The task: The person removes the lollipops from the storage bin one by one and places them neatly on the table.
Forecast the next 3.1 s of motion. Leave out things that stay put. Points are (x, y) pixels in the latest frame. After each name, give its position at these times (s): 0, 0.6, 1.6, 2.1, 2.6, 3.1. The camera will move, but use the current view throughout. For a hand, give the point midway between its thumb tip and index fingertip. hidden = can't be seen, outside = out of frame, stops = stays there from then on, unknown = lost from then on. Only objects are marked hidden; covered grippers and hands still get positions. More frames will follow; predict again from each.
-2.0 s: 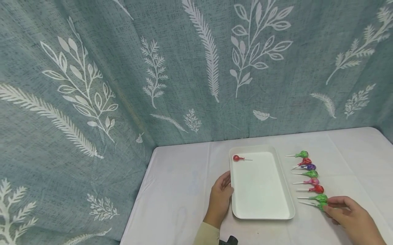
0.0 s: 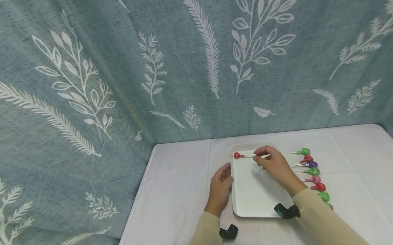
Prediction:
red lollipop: (238, 156) (236, 155) (237, 166) (241, 158) (252, 160) (270, 166)
right hand: (244, 154) (227, 159) (226, 164) (229, 157) (241, 158) (258, 165)

